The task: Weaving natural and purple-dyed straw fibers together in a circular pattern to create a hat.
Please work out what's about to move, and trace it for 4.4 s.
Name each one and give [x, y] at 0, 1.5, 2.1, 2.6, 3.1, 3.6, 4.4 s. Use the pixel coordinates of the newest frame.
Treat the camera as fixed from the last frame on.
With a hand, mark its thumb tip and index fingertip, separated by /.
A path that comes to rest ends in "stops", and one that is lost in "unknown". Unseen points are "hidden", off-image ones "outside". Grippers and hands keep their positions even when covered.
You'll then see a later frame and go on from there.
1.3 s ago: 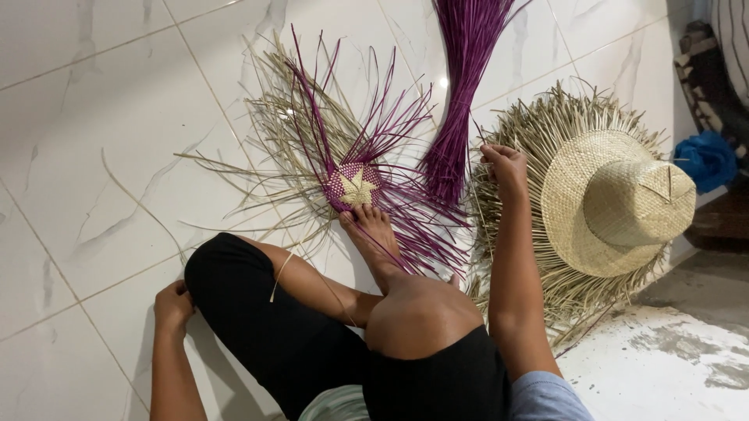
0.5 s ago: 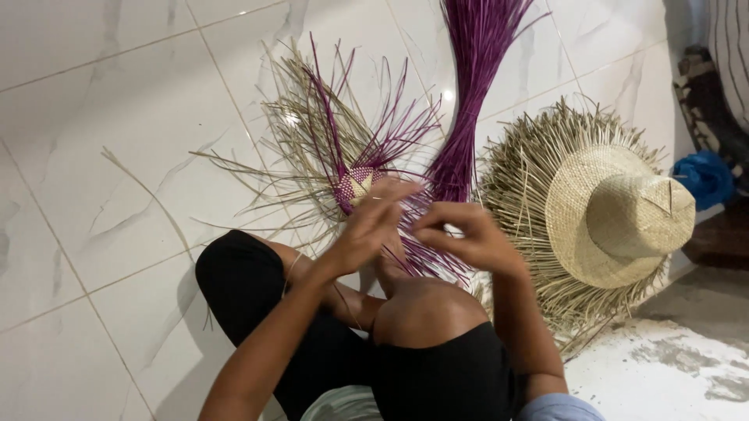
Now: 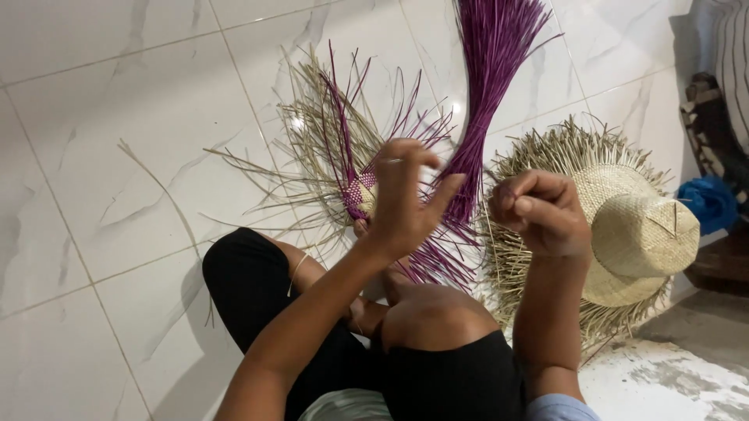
thin natural straw strand: [468, 173] [341, 204] hidden hidden hidden hidden hidden
left hand: [461, 176]/[441, 166] [341, 215]/[343, 213] [313, 208]/[319, 211] [239, 194]/[247, 190] [359, 178]/[363, 175] [354, 181]/[360, 182] [313, 210]/[315, 208]
right hand: [517, 207]/[509, 208] [341, 207]/[342, 202] [401, 164]/[404, 160] [467, 131]/[471, 133] [367, 158]/[371, 156] [359, 162]/[358, 163] [422, 118]/[410, 122]

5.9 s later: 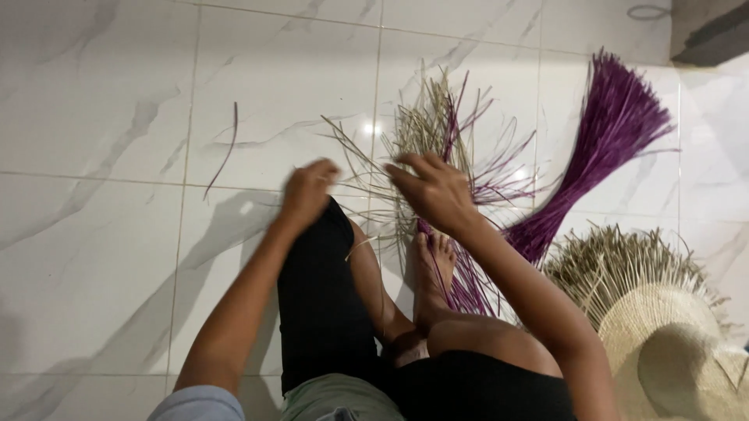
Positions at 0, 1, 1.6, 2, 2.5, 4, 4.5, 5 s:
purple and natural straw hat weaving: [431, 210] [431, 210] [452, 219] [455, 217] [455, 217] [457, 213] [457, 211] [437, 217]
left hand: [335, 176]/[336, 175] [387, 203]/[388, 205] [406, 210]/[410, 210] [458, 247]/[459, 248] [496, 328]/[499, 326] [455, 201]/[455, 200] [394, 207]/[394, 205] [397, 209]/[397, 202]
right hand: [395, 174]/[389, 169] [551, 193]/[553, 189] [463, 216]/[461, 214] [478, 237]/[490, 243] [594, 233]/[599, 233] [460, 185]/[460, 181] [495, 187]/[495, 190] [429, 218]/[431, 215]

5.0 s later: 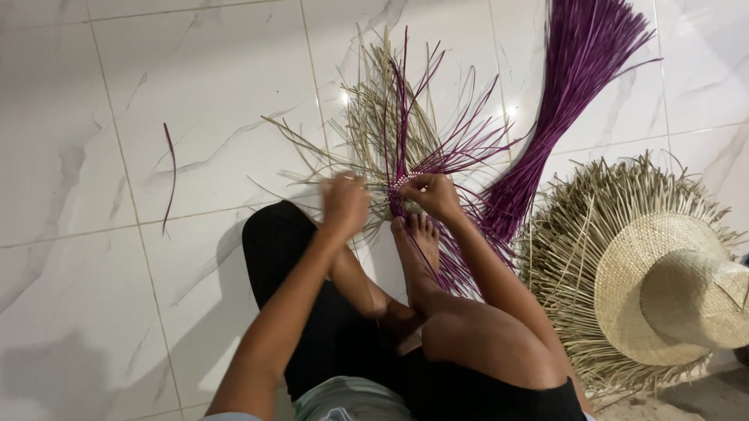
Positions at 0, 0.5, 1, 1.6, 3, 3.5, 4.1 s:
left hand: [366, 193]/[365, 184] [381, 192]/[378, 192] [385, 193]/[383, 190] [386, 194]/[386, 192] [389, 193]/[387, 191] [386, 194]/[387, 191] [389, 199]/[388, 193]
right hand: [402, 197]/[404, 192] [400, 193]/[402, 189] [405, 190]/[408, 188] [419, 186]/[410, 176] [405, 187]/[407, 182] [397, 193]/[397, 189] [396, 194]/[397, 190]

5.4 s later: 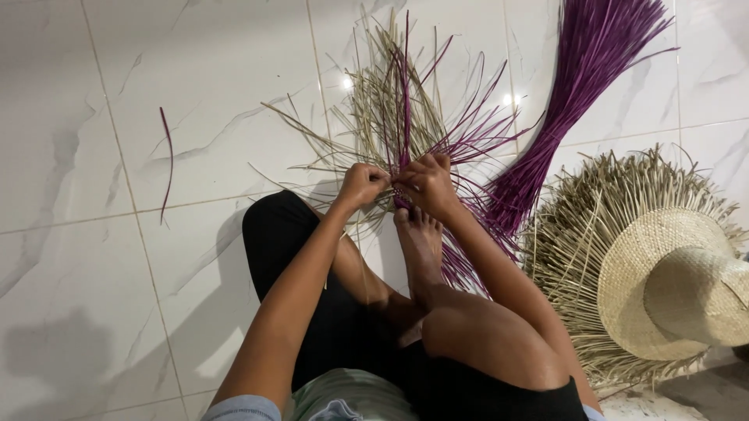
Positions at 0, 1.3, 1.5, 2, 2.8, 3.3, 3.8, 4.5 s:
right hand: [393, 185]/[403, 186] [400, 178]/[408, 174] [410, 167]/[415, 168] [406, 171]/[403, 170] [406, 179]/[406, 178] [406, 174]/[408, 173] [408, 175]/[410, 172] [408, 168]/[410, 168]

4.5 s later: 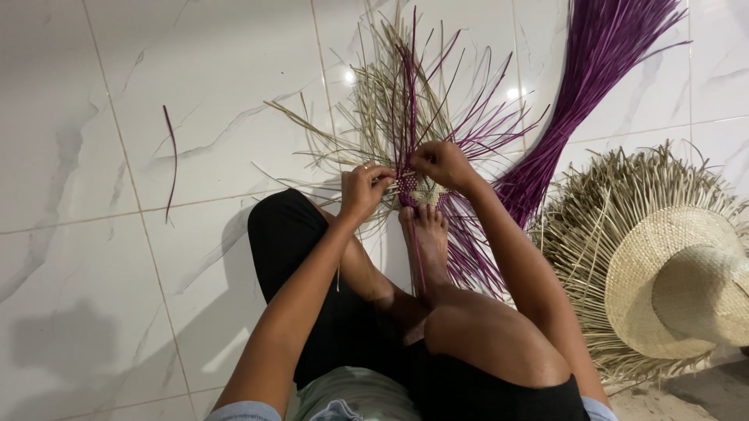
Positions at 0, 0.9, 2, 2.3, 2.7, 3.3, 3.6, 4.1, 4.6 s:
right hand: [411, 166]/[414, 166] [407, 174]/[409, 172] [407, 186]/[409, 174] [410, 186]/[409, 176] [405, 191]/[408, 176] [401, 185]/[401, 185] [399, 184]/[399, 183] [397, 178]/[411, 171] [400, 185]/[406, 184]

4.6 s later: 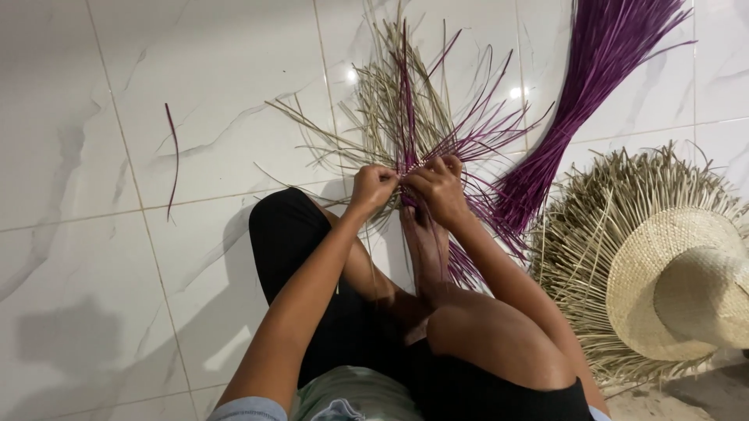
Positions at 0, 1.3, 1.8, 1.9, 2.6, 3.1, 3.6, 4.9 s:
right hand: [402, 184]/[407, 182] [416, 153]/[421, 154] [420, 175]/[427, 172] stops

